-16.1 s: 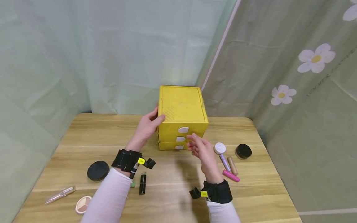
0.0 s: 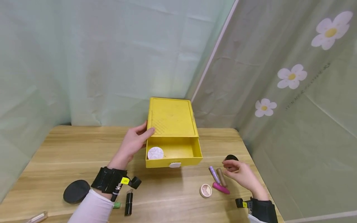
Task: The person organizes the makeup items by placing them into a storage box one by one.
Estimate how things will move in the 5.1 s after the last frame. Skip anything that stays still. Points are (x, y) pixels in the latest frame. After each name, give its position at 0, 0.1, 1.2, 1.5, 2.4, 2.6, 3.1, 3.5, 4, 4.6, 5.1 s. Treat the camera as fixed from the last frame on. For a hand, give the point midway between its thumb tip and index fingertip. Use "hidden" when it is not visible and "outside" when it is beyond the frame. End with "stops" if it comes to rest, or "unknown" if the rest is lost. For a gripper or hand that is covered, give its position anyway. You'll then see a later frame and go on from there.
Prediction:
small round cream concealer pot: (206, 191) (206, 191) (206, 191) (206, 191) (205, 190) (205, 190) (205, 191) (205, 190) (205, 189) (204, 185) (209, 174)
right hand: (218, 168) (218, 170) (200, 189) (196, 192) (197, 192) (197, 193) (197, 193) (197, 193) (195, 191) (195, 187) (199, 174)

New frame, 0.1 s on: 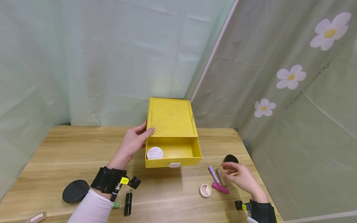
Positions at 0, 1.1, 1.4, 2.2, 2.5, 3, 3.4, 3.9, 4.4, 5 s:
small round cream concealer pot: (205, 191) (205, 191) (205, 191) (205, 190) (205, 190) (205, 191) (205, 190) (204, 189) (204, 185) (209, 174)
right hand: (217, 170) (199, 189) (196, 192) (196, 192) (196, 193) (197, 193) (197, 193) (195, 191) (195, 187) (198, 174)

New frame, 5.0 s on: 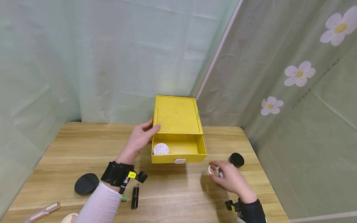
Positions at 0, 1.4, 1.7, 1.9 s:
small round cream concealer pot: (214, 171) (219, 143) (206, 144) (195, 145)
right hand: (203, 170) (210, 143) (197, 145) (185, 145)

